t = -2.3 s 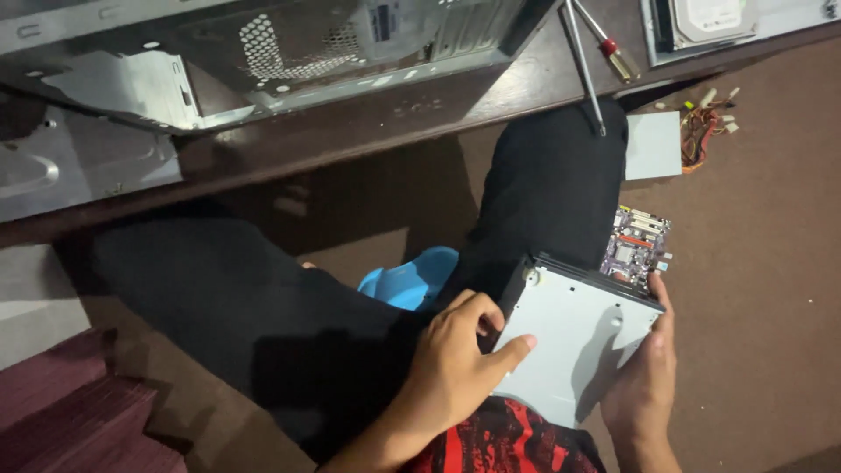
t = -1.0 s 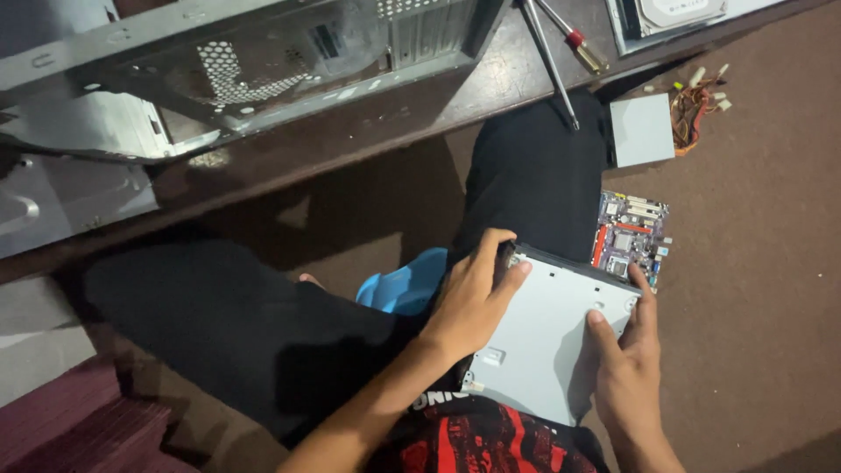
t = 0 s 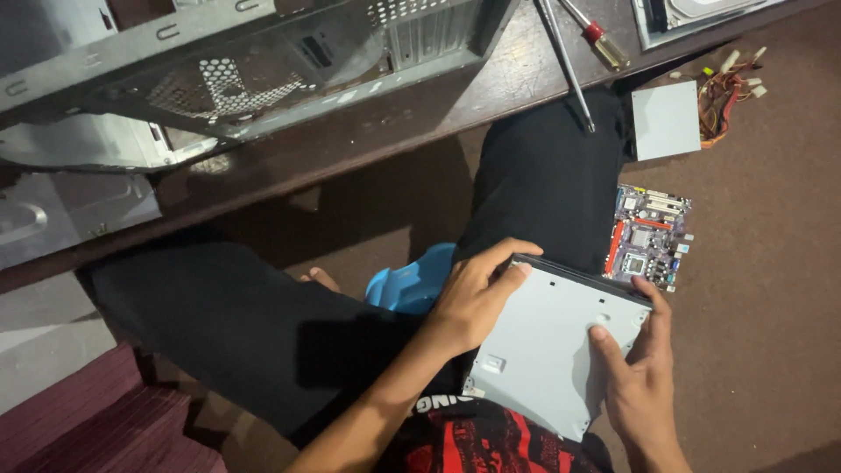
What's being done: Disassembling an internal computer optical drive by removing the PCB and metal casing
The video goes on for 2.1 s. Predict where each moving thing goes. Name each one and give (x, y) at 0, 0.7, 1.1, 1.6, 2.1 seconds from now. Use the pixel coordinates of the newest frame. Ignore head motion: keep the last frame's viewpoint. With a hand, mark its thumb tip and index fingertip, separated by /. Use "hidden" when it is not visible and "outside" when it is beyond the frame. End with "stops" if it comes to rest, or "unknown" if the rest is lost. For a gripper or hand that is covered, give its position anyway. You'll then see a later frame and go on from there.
left hand: (521, 265)/(540, 258) (528, 279)/(519, 238) (537, 319)/(519, 284) (523, 321)/(508, 301) (520, 326)/(506, 307)
right hand: (596, 327)/(635, 279) (600, 323)/(635, 278) (531, 312)/(524, 266) (513, 307)/(511, 296) (518, 302)/(506, 259)

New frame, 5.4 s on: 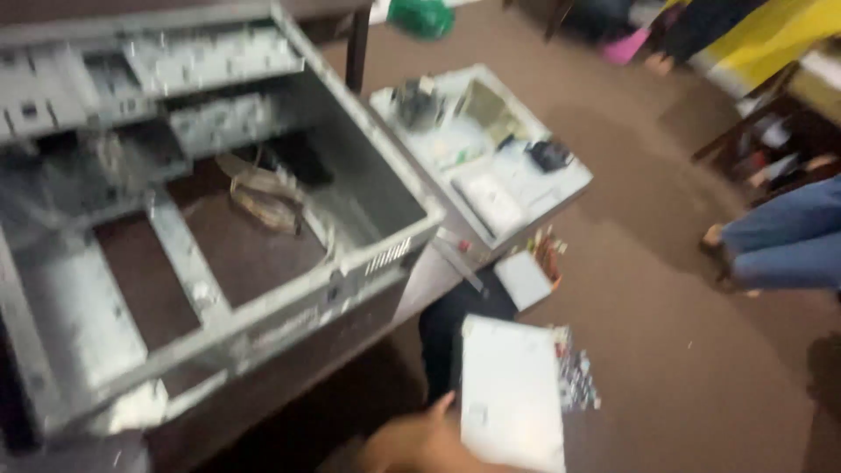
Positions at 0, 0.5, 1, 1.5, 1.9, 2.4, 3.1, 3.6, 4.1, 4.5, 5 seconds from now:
grey metal optical drive: hidden (516, 371) (504, 378) (503, 421) (509, 428) (501, 432) (500, 412) (489, 423) (540, 472) (531, 468) (545, 468)
right hand: (403, 437)/(403, 440) (472, 397)/(474, 396) (468, 400)/(465, 394) (482, 389)/(482, 389) (469, 411)/(468, 408) (475, 421)/(471, 417) (507, 442)/(503, 433) (529, 401)/(533, 403) (580, 405)/(578, 415) (578, 421)/(575, 436) (612, 419)/(607, 427)

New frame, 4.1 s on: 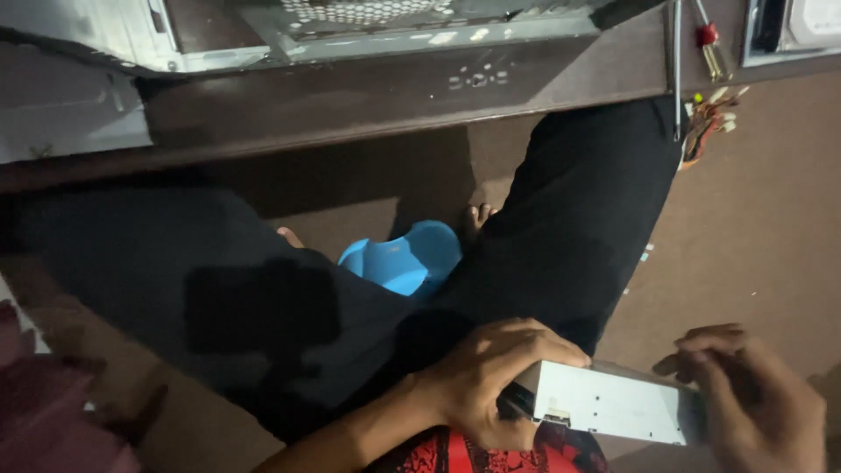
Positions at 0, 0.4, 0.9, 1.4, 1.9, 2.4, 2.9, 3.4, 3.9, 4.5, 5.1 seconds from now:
grey metal optical drive: (607, 402) (607, 400) (620, 404) (618, 345) (602, 350) (611, 353) (618, 354) (593, 346) (588, 343) (582, 344) (593, 362)
left hand: (544, 415)/(576, 357) (603, 454)/(566, 363) (612, 444)/(573, 349) (632, 283)/(578, 254) (557, 300)/(516, 307) (569, 305)/(534, 309) (561, 315)/(554, 299) (552, 316)/(537, 297) (545, 322)/(528, 302) (532, 339)/(515, 306) (532, 387)/(502, 336)
right hand: (691, 351)/(678, 359) (687, 374)/(672, 387) (725, 389)/(712, 393) (751, 306)/(744, 290) (728, 305)/(714, 293) (739, 304)/(731, 298) (728, 337)/(739, 340) (689, 348)/(695, 345) (676, 335)/(689, 336) (671, 346)/(678, 330) (683, 380)/(680, 376)

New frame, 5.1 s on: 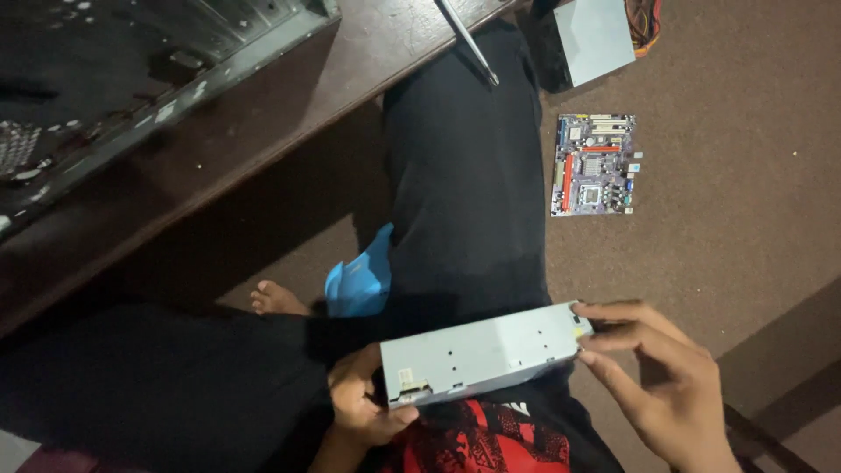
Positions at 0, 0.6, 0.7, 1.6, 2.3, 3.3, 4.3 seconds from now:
grey metal optical drive: (484, 355) (456, 335) (456, 327) (466, 324) (466, 327) (454, 335) (477, 342)
small screwdriver with red and clear handle: outside outside outside (703, 318) (614, 316) (632, 306) (690, 338)
left hand: (414, 403)/(406, 348) (377, 338)/(380, 288) (383, 339)/(381, 282) (411, 356)/(407, 296) (413, 362)/(409, 304) (413, 373)/(406, 315) (445, 419)/(430, 338)
right hand: (579, 347)/(576, 343) (542, 149)/(557, 115) (495, 19)/outside (724, 366)/(751, 341) (630, 342)/(642, 323) (629, 327)/(654, 338) (664, 344)/(690, 360)

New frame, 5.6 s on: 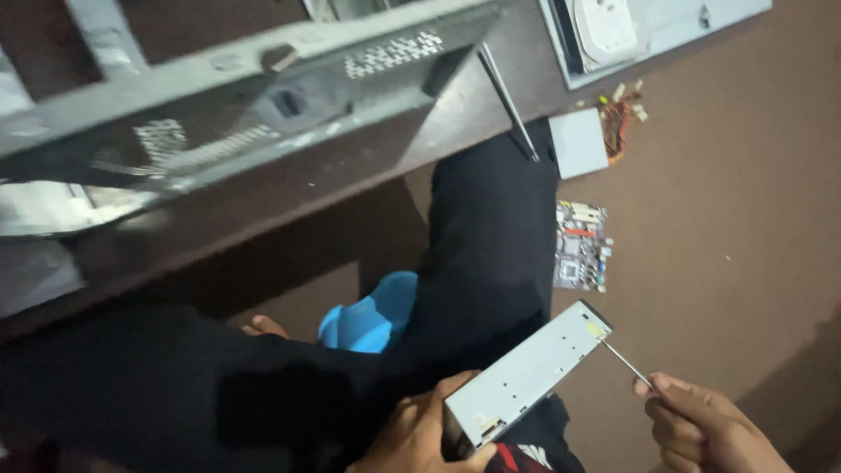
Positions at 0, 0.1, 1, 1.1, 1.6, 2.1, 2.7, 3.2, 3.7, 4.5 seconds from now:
grey metal optical drive: (526, 374) (523, 375) (480, 361) (461, 360) (386, 378) (415, 334) (479, 354) (480, 340) (490, 369) (482, 383)
small screwdriver with red and clear handle: (653, 388) (648, 382) (308, 350) (230, 343) (11, 274) outside (534, 274) hidden hidden hidden
left hand: (493, 453)/(479, 369) (488, 446)/(475, 362) (472, 400)/(480, 320) (452, 401)/(464, 292) (363, 386)/(399, 331) (407, 386)/(406, 342) (432, 316)/(433, 289) (476, 336)/(450, 311) (497, 399)/(439, 381) (434, 423)/(444, 397)
right hand: (660, 381)/(638, 392) (651, 378)/(631, 382) (388, 372)/(396, 355) (175, 352)/(180, 336) (3, 305)/(29, 281) outside (480, 297)/(482, 288) (498, 341)/(517, 320) (596, 420)/(604, 444) (625, 423)/(620, 425)

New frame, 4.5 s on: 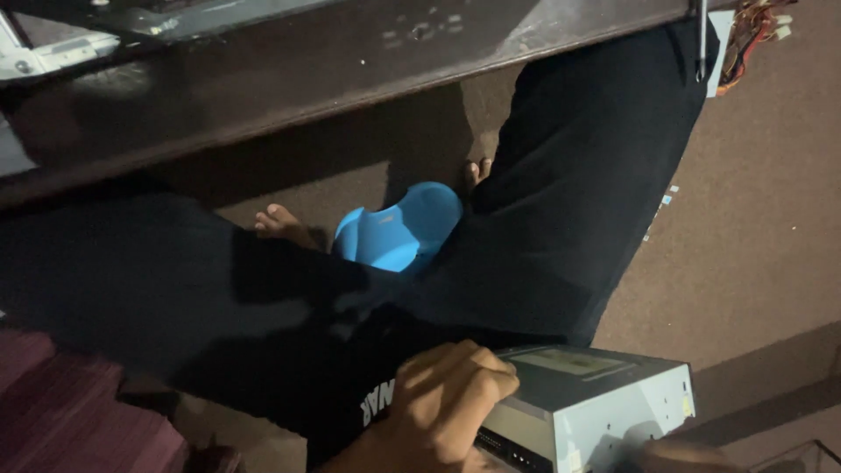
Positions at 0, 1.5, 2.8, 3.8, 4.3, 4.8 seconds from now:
grey metal optical drive: (585, 407) (589, 373) (542, 359) (536, 368) (547, 370) outside
small screwdriver with red and clear handle: hidden hidden (607, 381) (625, 372) (643, 385) (746, 421)
left hand: outside/(510, 390) (579, 417)/(505, 366) (521, 379)/(483, 354) (523, 393)/(483, 361) (547, 410)/(494, 359) outside
right hand: (650, 383)/(641, 380) (589, 422)/(603, 379) (647, 423)/(591, 363) (661, 444)/(601, 367) (650, 411)/(677, 405) (746, 425)/(717, 417)

